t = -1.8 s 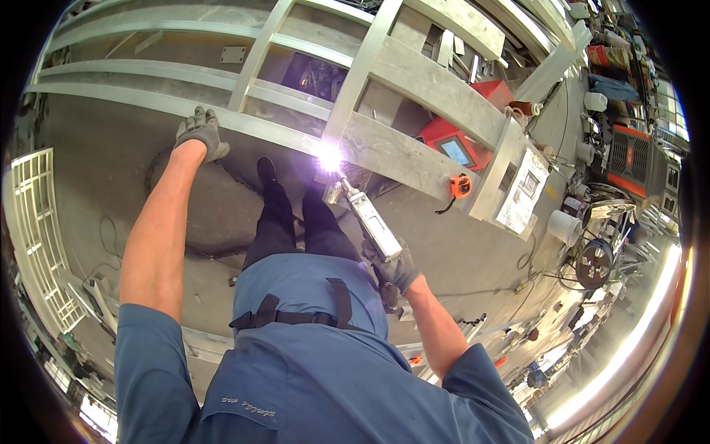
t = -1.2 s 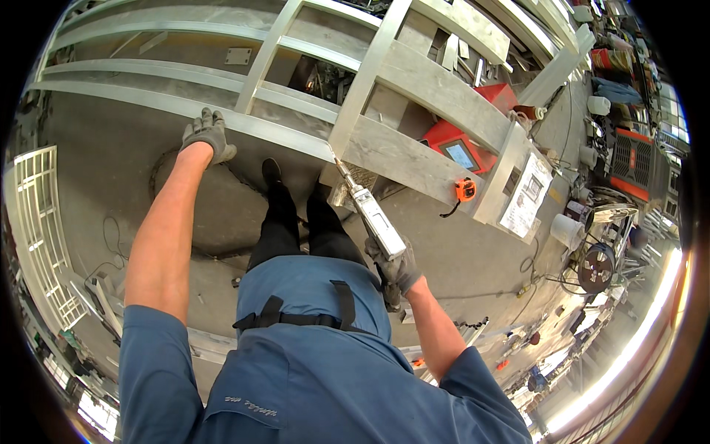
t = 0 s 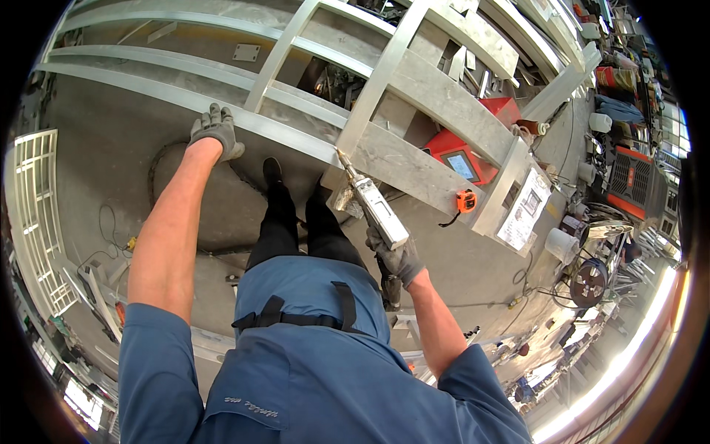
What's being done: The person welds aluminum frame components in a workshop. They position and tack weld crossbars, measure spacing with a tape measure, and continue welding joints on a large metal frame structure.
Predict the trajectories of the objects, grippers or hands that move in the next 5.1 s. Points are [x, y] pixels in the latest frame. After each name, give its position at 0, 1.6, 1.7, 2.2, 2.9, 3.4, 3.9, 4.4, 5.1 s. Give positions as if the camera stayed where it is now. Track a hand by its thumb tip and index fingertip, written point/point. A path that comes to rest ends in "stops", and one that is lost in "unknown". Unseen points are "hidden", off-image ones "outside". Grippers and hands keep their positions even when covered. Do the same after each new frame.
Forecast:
handheld laser welding gun: [377, 211] [379, 225] [379, 225] [379, 230] [382, 230] [382, 228] [395, 230] [358, 208] [161, 109]
right hand: [371, 235]/[372, 229] [374, 249]/[375, 244] [375, 250]/[376, 245] [373, 254]/[376, 249] [377, 255]/[379, 252] [375, 253]/[376, 247] [386, 262]/[389, 249] [334, 215]/[338, 203] [190, 124]/[197, 115]

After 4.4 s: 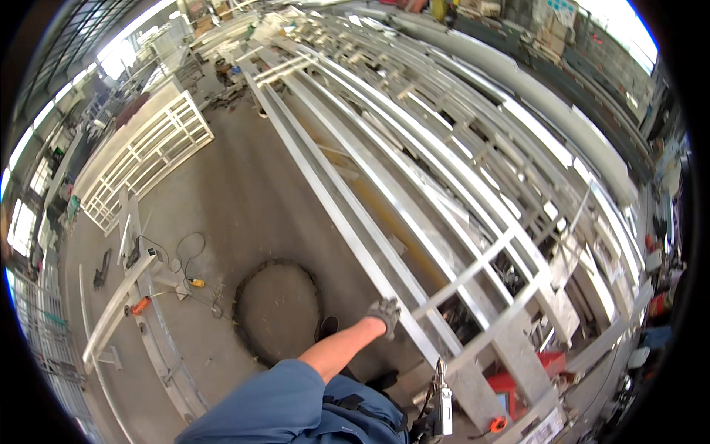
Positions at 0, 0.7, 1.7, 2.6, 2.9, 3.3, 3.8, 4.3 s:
handheld laser welding gun: [444, 405] [340, 255] [257, 89] [282, 71] [281, 73] [285, 61] stops
left hand: [389, 337]/[398, 309] [273, 246]/[270, 239] [215, 169]/[214, 175] [259, 89]/[258, 92] [262, 89]/[258, 95] [258, 81]/[257, 87] [257, 88]/[258, 93] [266, 80]/[271, 82]
right hand: [417, 403]/[420, 397] [354, 286]/[360, 283] [265, 115]/[274, 115] [287, 96]/[296, 93] [281, 99]/[295, 94] [293, 82]/[298, 83] [291, 70]/[298, 78] [287, 72]/[292, 81]

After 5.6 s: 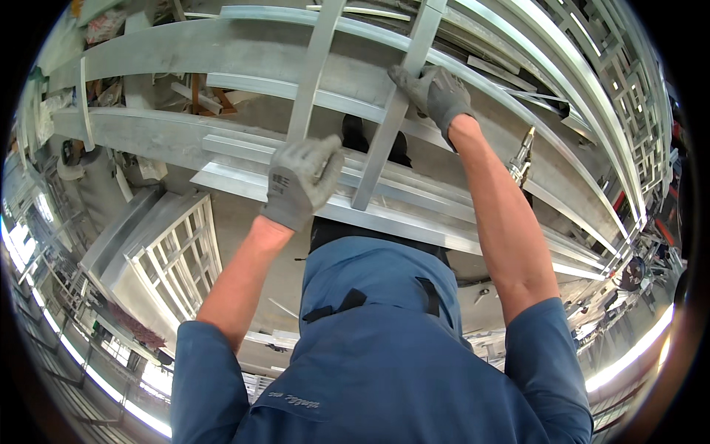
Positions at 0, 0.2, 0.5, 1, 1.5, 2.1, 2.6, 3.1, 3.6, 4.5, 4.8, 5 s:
short aluminum crossbar: [397, 105] [397, 102] [392, 102] [386, 110] [410, 98] [416, 68] [419, 85] [417, 102] [402, 109] [381, 73] [353, 55] [336, 34]
left hand: [339, 164]/[335, 149] [366, 191]/[344, 186] [378, 192]/[347, 192] [341, 200]/[325, 189] [336, 225]/[331, 188] [382, 199]/[361, 154] [387, 182]/[375, 149] [398, 165]/[388, 156] [382, 162]/[371, 151] [355, 151]/[350, 137] [339, 143]/[331, 126] [317, 143]/[302, 116]
right hand: [393, 71]/[407, 84] [391, 62]/[406, 81] [388, 59]/[401, 77] [395, 65]/[405, 72] [405, 73]/[420, 82] [401, 71]/[411, 89] [412, 87]/[425, 93] [412, 74]/[427, 90] [399, 69]/[416, 85] [373, 92]/[377, 95] [417, 179]/[420, 174] [504, 228]/[501, 223]

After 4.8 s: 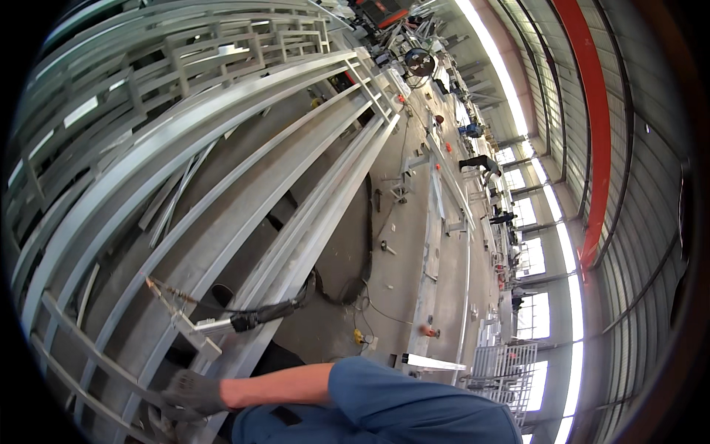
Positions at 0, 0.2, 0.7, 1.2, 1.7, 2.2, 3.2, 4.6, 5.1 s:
short aluminum crossbar: [105, 364] [90, 364] [94, 357] [98, 349] [103, 340] [113, 341] [112, 337] [121, 330] [125, 336]
long aluminum rail: [155, 142] [155, 142] [155, 142] [155, 142] [155, 142] [155, 142] [155, 142] [99, 205] [106, 208]
left hand: [165, 406]/[156, 398] [165, 417]/[147, 411] [170, 382]/[150, 383] [166, 370]/[146, 367] [172, 391]/[150, 383] [179, 385]/[154, 385] [193, 392]/[172, 391] stops
right hand: [171, 407]/[173, 396] [226, 345]/[226, 340] [316, 238]/[317, 235] [313, 238]/[316, 235] [312, 252]/[309, 246] [146, 334]/[137, 322] [82, 334]/[94, 316] [53, 262]/[42, 250] [63, 268]/[51, 256]

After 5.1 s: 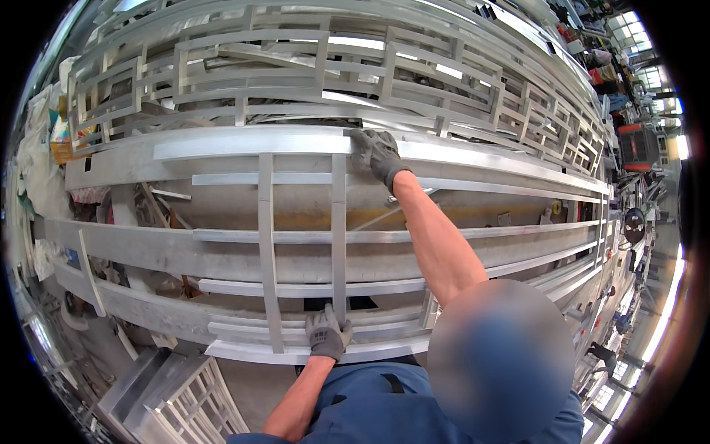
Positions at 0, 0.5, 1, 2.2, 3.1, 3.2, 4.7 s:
handheld laser welding gun: [428, 310] [428, 310] [428, 310] [410, 301] hidden hidden [393, 328]
short aluminum crossbar: [338, 239] [334, 241] [340, 249] [340, 259] stops
long aluminum rail: [405, 149] [402, 151] [415, 155] [412, 129] stops
left hand: [347, 323]/[327, 303] [346, 323]/[322, 310] [358, 237]/[346, 203] [434, 331]/[442, 328] unknown
right hand: [359, 154]/[352, 135] [357, 155]/[349, 134] [381, 156]/[375, 128] [475, 343]/[462, 325] unknown

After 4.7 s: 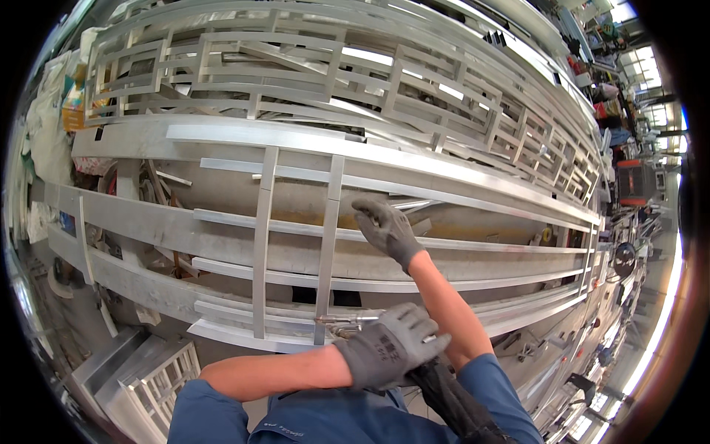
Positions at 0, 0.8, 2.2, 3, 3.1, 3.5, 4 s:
handheld laser welding gun: [372, 324] [336, 306] stops
long aluminum rail: [405, 161] [395, 167] stops
left hand: [415, 368]/[445, 336] [299, 184]/[322, 138] [300, 181]/[332, 154] unknown
right hand: [361, 216]/[359, 205] [321, 209]/[340, 202] [316, 208]/[333, 204] stops

